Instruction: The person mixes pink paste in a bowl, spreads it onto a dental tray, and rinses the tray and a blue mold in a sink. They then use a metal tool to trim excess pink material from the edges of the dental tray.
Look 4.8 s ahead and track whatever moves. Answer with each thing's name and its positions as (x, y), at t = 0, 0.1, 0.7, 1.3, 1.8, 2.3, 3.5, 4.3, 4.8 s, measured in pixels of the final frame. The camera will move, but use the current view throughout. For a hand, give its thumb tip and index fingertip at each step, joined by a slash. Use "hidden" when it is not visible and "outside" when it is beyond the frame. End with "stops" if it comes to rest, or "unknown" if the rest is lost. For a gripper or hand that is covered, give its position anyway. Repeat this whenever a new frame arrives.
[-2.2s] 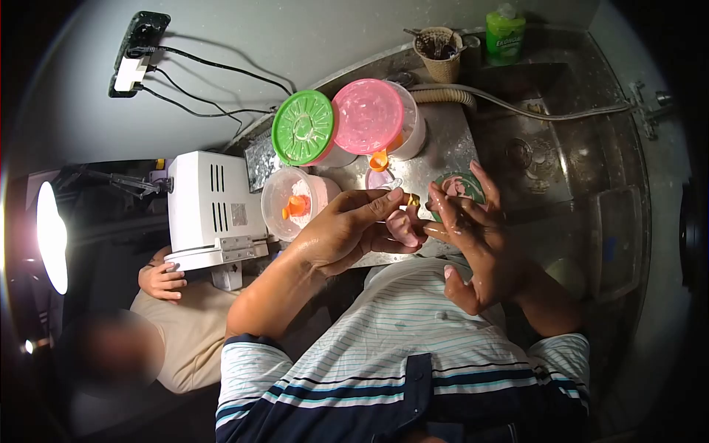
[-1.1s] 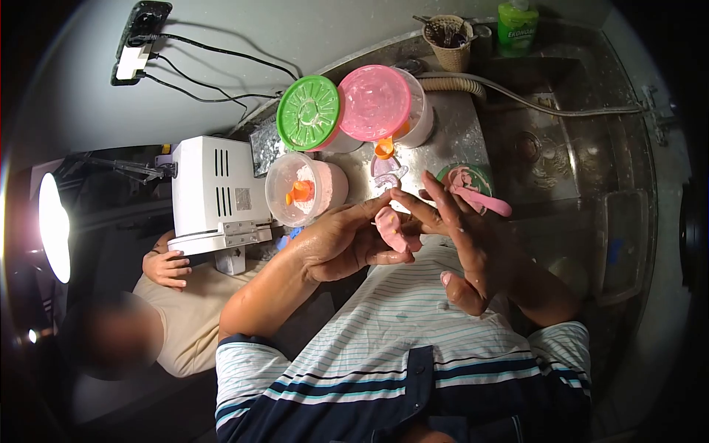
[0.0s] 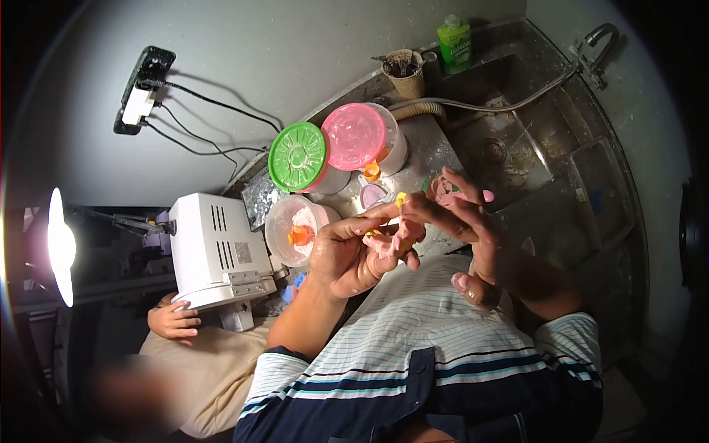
yellow dental model coated in pink paste: (391, 235) (396, 245) (413, 246) (395, 218) (381, 205) (368, 207) (329, 293) (344, 285) (386, 254)
left hand: (363, 217)/(411, 199) (367, 223)/(412, 214) (386, 225)/(431, 221) (371, 215)/(395, 189) (367, 205)/(378, 179) (352, 217)/(363, 190) (289, 302)/(322, 259) (296, 275)/(337, 245) (362, 242)/(389, 240)
right hand: (460, 276)/(441, 199) (466, 275)/(436, 206) (484, 251)/(442, 189) (438, 248)/(425, 173) (413, 270)/(400, 195) (409, 283)/(382, 239) (345, 346)/(331, 307) (362, 325)/(311, 294) (451, 197)/(436, 168)

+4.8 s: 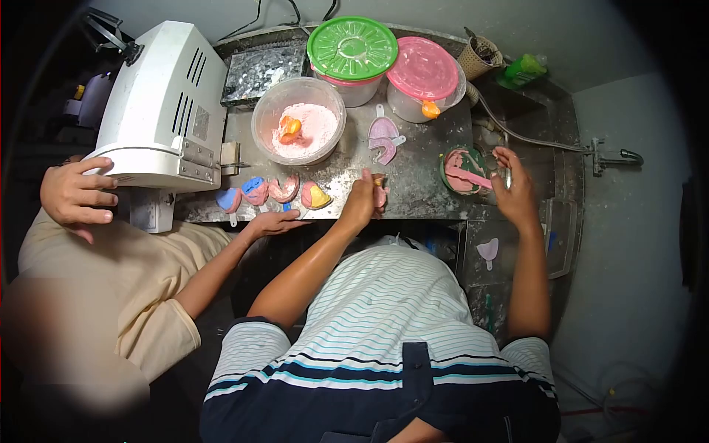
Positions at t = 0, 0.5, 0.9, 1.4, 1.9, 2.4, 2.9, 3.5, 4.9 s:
green mixing bowl: (462, 171) (462, 171) (475, 179) (507, 156) (535, 171) (542, 166) (581, 143) (582, 134) (544, 162)
pink spatula: (471, 177) (466, 177) (476, 176) (505, 169) (516, 181) (550, 161) (564, 137) (514, 138) (468, 164)
left hand: (365, 170)/(384, 181) (438, 169)/(415, 149) (476, 153)/(481, 162) (516, 139)/(512, 133) (512, 140)/(521, 134) (536, 147)/(542, 130) (560, 107)/(565, 93) (547, 102)/(545, 77) (451, 101)/(486, 117)
right hand: (500, 175)/(502, 147) (474, 175)/(476, 176) (497, 177)/(494, 164) (518, 177)/(512, 176) (529, 173)/(520, 182) (554, 175)/(554, 181) (584, 149)/(584, 155) (523, 151)/(513, 149) (482, 169)/(466, 185)

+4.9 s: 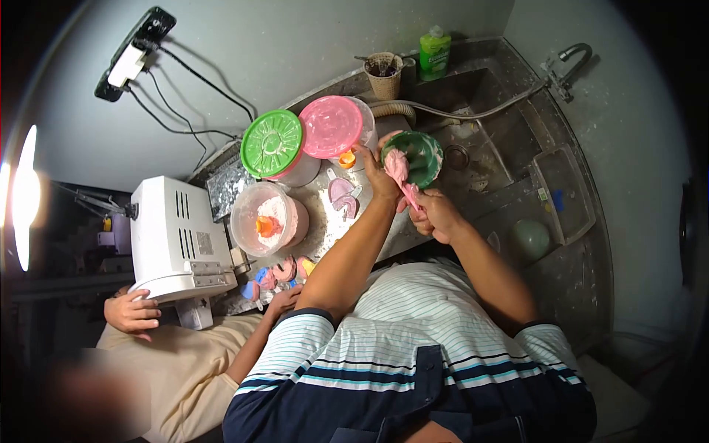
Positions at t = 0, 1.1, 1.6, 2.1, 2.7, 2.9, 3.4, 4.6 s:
green mixing bowl: (413, 159) (397, 183) stops
pink spatula: (405, 186) (418, 210) (420, 176) (433, 187) (440, 181) (432, 165) (432, 190) (427, 178)
lilac dental tray with white handle: (347, 205) (354, 212) (393, 177) (406, 156) (416, 202) (405, 190) (394, 166) (379, 139)
left hand: (349, 146)/(396, 134) (347, 211)/(349, 203) (380, 186)/(379, 189) (403, 165)/(405, 177) (398, 197)/(396, 206) (387, 190)/(384, 200) (374, 171)/(376, 182) (374, 151)/(377, 159)
right hand: (413, 185)/(403, 210) (419, 227)/(415, 228) (421, 206)/(423, 211) (441, 193)/(423, 216) (456, 182)/(447, 176) (452, 175)/(441, 163) (446, 197)/(448, 181) (433, 203)/(442, 178)

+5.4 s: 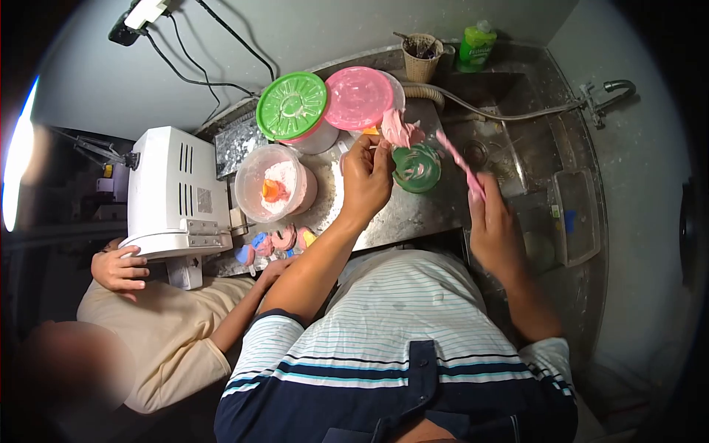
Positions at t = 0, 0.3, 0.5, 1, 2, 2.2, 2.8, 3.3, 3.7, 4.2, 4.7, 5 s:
yellow dental model coated in pink paste: (351, 222) (351, 222) (351, 222) (351, 222) (351, 222) (351, 222) (350, 230) (346, 223) (367, 186) (336, 198) (346, 187) (359, 189)
pink spatula: (461, 164) (423, 159) (435, 148) (443, 177) (436, 167) stops
lilac dental tray with white handle: (400, 130) (407, 132) (414, 150) (410, 169) (329, 234) (331, 234) (336, 226) (334, 214) (328, 205) (345, 203) (349, 191) (355, 192)
left hand: (386, 141)/(392, 148) (405, 147)/(403, 152) (407, 164)/(406, 168) (385, 174)/(387, 181) (326, 244)/(331, 238) (327, 243)/(331, 235) (333, 237)/(339, 231) (334, 226)/(337, 215) (309, 208)/(318, 215) (322, 187)/(330, 202) (334, 173)/(346, 185) (343, 174)/(352, 184)
right hand: (471, 194)/(474, 180) (426, 191)/(430, 179) (446, 175)/(448, 166) (453, 191)/(453, 170) (368, 208)/(372, 212) (372, 205)/(374, 210) (355, 211)/(359, 218) (359, 206)/(355, 210) (394, 177)/(377, 169) (373, 217)/(347, 180) (368, 209)/(344, 174) (372, 210)/(353, 177)

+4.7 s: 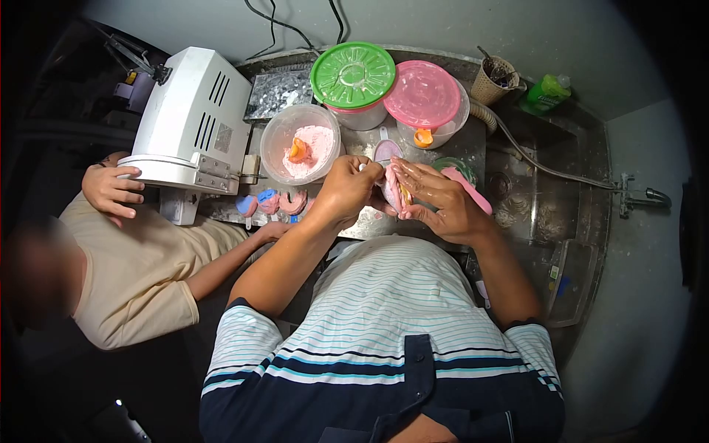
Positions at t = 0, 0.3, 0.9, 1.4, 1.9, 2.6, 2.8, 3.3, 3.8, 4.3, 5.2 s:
yellow dental model coated in pink paste: (402, 192) (407, 195) (522, 184) (580, 199) hidden hidden hidden (562, 183) (562, 178) (572, 181) (574, 180)
lilac dental tray with white handle: (391, 188) (395, 191) (516, 170) (579, 191) (584, 166) (577, 177) (575, 177) (567, 177) (568, 172) (578, 179) (580, 178)
left hand: (382, 164)/(388, 181) (388, 167)/(394, 180) (510, 152)/(519, 152) (579, 172)/(585, 172) (580, 152)/(581, 149) (578, 175)/(587, 169) (576, 175)/(587, 167) (573, 188)/(579, 162) (561, 183)/(581, 161) (570, 179)/(580, 160) (567, 172)/(577, 166)
right hand: (406, 215)/(395, 171) (407, 216)/(400, 176) (538, 194)/(523, 176) (634, 210)/(625, 194) (579, 179)/(599, 163) (582, 173)/(570, 160) (578, 173)/(567, 161) (572, 169)/(569, 159) (577, 169)/(574, 158) (590, 177)/(583, 166) (592, 175)/(585, 162)

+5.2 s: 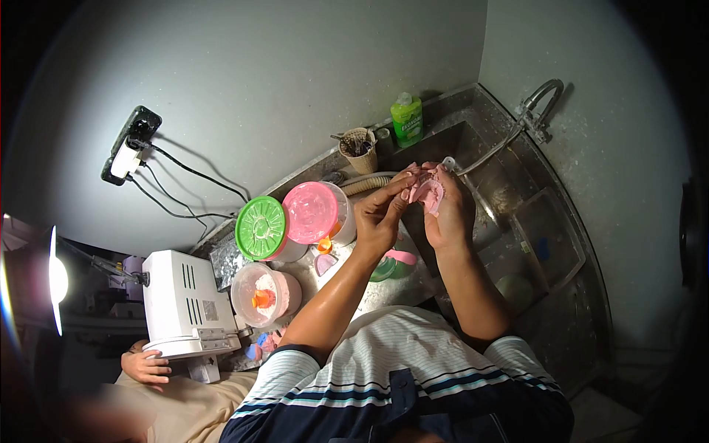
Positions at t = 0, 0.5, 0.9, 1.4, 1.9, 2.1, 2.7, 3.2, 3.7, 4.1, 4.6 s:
lilac dental tray with white handle: (430, 185) (421, 182) (382, 235) (365, 285) (341, 313) (332, 326) (312, 362) (321, 416) (325, 425) (319, 401) (304, 341)
left hand: (409, 195)/(415, 182) (400, 199)/(402, 177) (347, 188)/(399, 197) (328, 238)/(363, 260) (311, 271)/(333, 289) (302, 285)/(324, 302) (287, 324)/(304, 341) (299, 382)/(312, 398) (296, 396)/(310, 412) (290, 366)/(309, 381) (289, 325)/(308, 323)
right hand: (443, 168)/(427, 165) (435, 177)/(418, 173) (378, 239)/(368, 226) (362, 291)/(351, 280) (340, 322)/(329, 313) (330, 332)/(319, 322) (312, 370)/(298, 362) (317, 420)/(309, 413) (323, 424)/(312, 417) (315, 408)/(304, 399) (308, 352)/(298, 341)

